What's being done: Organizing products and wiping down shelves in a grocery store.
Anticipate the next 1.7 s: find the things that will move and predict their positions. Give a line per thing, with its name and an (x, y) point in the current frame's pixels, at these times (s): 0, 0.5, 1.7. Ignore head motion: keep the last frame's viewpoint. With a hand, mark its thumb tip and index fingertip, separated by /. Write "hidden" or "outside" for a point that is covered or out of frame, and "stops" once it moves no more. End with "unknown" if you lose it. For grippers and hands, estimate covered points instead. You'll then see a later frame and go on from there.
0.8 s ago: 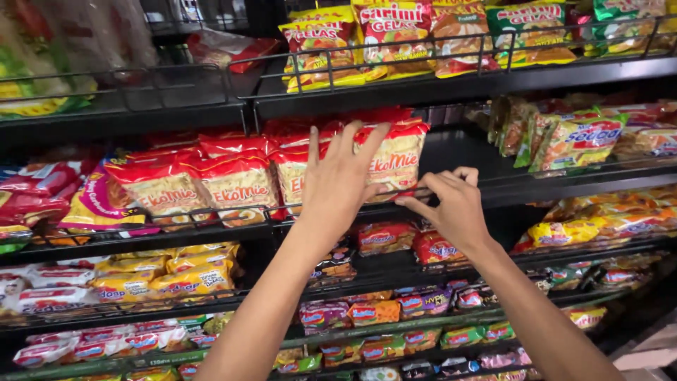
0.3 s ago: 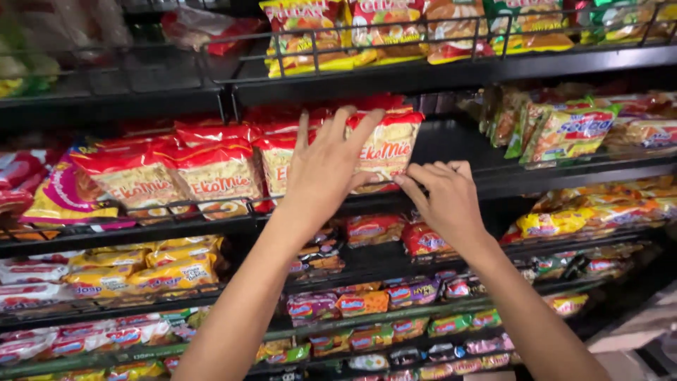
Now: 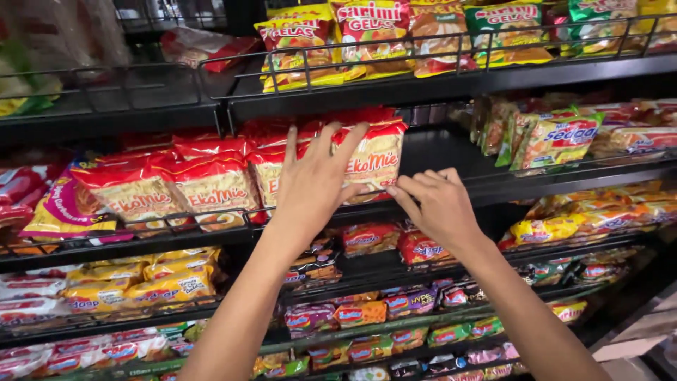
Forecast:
left hand: (362, 189)/(363, 122) (358, 194)/(360, 115) (286, 213)/(262, 157)
right hand: (391, 190)/(401, 190) (384, 189)/(393, 175) (360, 186)/(384, 179)

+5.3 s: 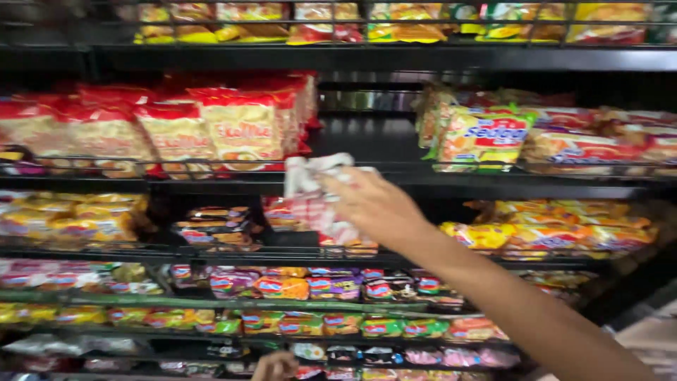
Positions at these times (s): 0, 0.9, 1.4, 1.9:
red and white checked cloth: (319, 196) (373, 197) (337, 137) (383, 156)
left hand: (285, 360)/(291, 350) (301, 210)/(285, 161) (294, 193)/(280, 156) (294, 195)/(280, 161)
right hand: (346, 219)/(340, 207) (337, 150)/(348, 154) (328, 144)/(328, 134) (372, 148)/(380, 143)

